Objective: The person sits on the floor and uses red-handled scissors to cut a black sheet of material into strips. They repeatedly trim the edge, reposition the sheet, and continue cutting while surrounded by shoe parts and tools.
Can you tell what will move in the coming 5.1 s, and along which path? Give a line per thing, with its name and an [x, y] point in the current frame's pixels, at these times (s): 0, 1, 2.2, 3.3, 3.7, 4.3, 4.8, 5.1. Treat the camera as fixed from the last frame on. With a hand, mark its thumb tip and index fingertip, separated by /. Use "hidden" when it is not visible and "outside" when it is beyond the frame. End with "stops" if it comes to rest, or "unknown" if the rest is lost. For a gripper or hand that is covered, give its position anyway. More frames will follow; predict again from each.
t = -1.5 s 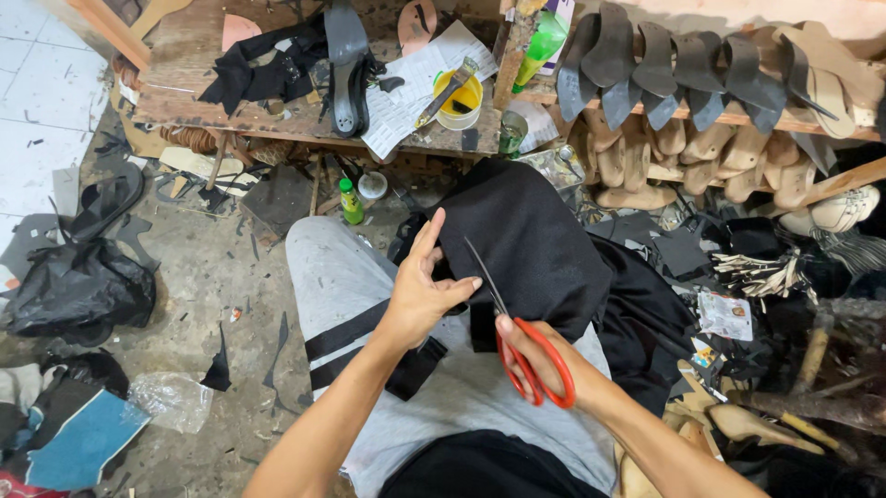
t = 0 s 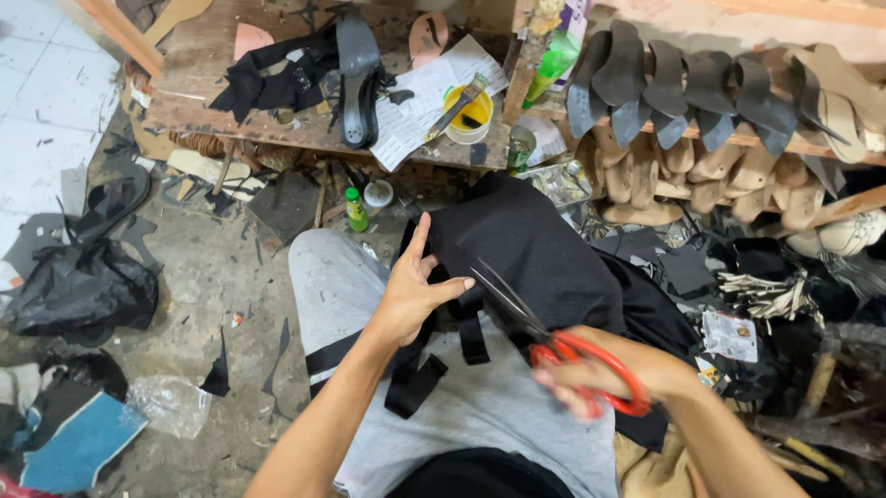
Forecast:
red-handled scissors: [556, 347] [664, 325] [512, 363] [502, 332] [513, 386] [514, 413] [490, 351] [495, 361]
black fabric sheet: [543, 270] [547, 285] [564, 314] [555, 304] [559, 308] [555, 307] stops
left hand: [467, 288]/[428, 217] [473, 269]/[459, 212] [485, 324]/[472, 236] [477, 298]/[455, 215] [472, 351]/[443, 257] [463, 316]/[461, 241] [460, 315]/[433, 227] [460, 308]/[435, 223]
right hand: [539, 378]/[560, 390] [624, 355]/[650, 337] [523, 348]/[489, 383] [505, 317]/[496, 366] [517, 369]/[510, 422] [512, 406]/[518, 448] [496, 338]/[484, 390] [495, 345]/[502, 400]

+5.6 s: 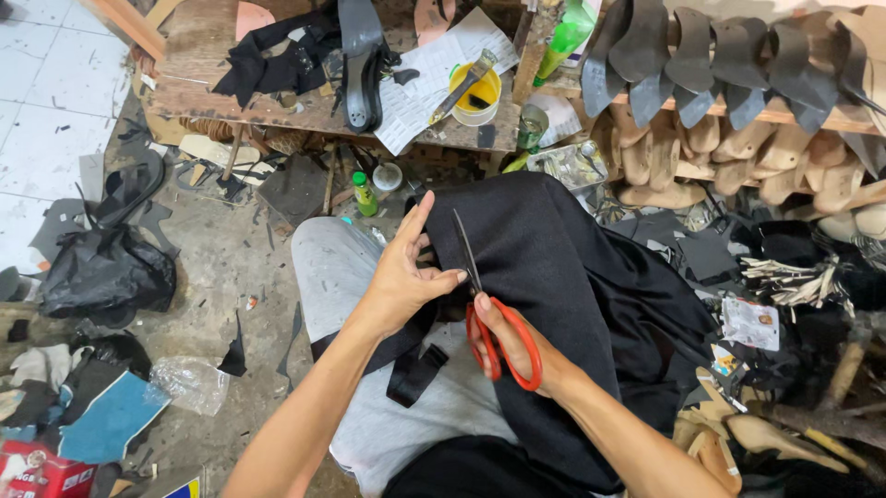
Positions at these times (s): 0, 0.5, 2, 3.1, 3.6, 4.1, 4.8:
red-handled scissors: [487, 307] [496, 314] [497, 347] [464, 286] [467, 275] [460, 262] [447, 236]
black fabric sheet: [561, 297] [555, 294] [551, 282] [541, 279] [542, 273] [546, 275] [541, 266]
left hand: [458, 278]/[431, 192] [450, 252]/[425, 175] [446, 310]/[404, 223] [427, 263]/[385, 186] [425, 237]/[388, 167] [425, 236]/[392, 174] [428, 225]/[387, 157]
right hand: [485, 294]/[483, 343] [487, 301]/[502, 351] [477, 344]/[503, 379] [462, 273]/[475, 327] [459, 260]/[477, 314] [454, 247]/[476, 301] [443, 221]/[454, 267]

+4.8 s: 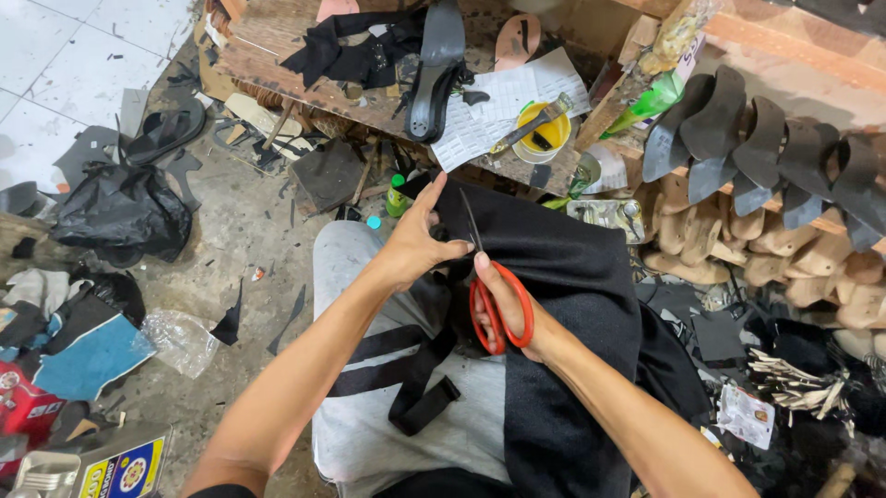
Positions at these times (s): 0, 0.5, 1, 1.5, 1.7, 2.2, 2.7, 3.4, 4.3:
red-handled scissors: [486, 270] [494, 293] [497, 267] [480, 364] [484, 360] [476, 335] [466, 306] [446, 275] [432, 256]
black fabric sheet: [570, 321] [569, 331] [561, 324] [559, 335] [563, 335] stops
left hand: [468, 253]/[442, 174] [454, 218]/[430, 147] [458, 154]/[469, 135] [412, 245]/[417, 204] [436, 268]/[433, 207] [440, 280]/[424, 205] [441, 280]/[414, 205] [424, 249]/[410, 190] [419, 235]/[405, 188]
right hand: [487, 256]/[484, 302] [491, 280]/[494, 329] [498, 252]/[494, 302] [478, 354]/[483, 404] [482, 350]/[485, 399] [476, 325]/[475, 375] [469, 296]/[464, 347] [446, 263]/[439, 316] [437, 241]/[426, 296]

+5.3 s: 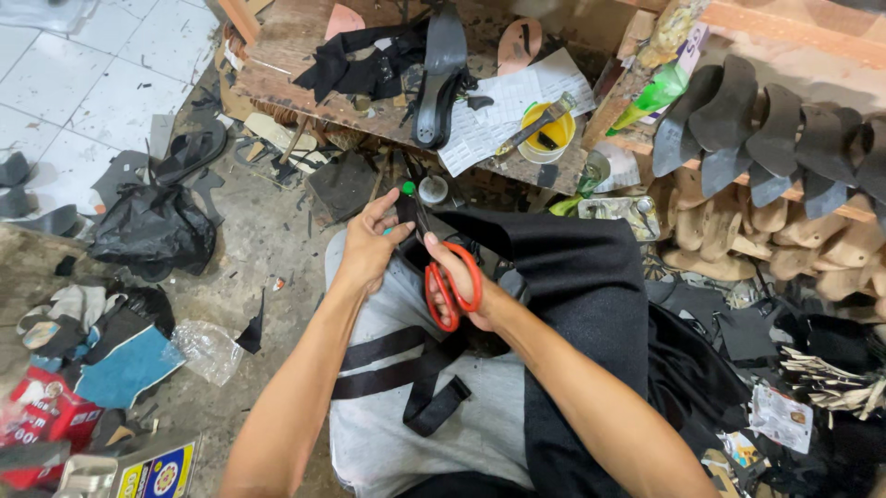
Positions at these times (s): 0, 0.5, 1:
left hand: [414, 229]/[401, 188] [422, 240]/[408, 198] [425, 244]/[414, 201]
right hand: [434, 237]/[439, 290] [435, 219]/[428, 274] [433, 222]/[437, 272]

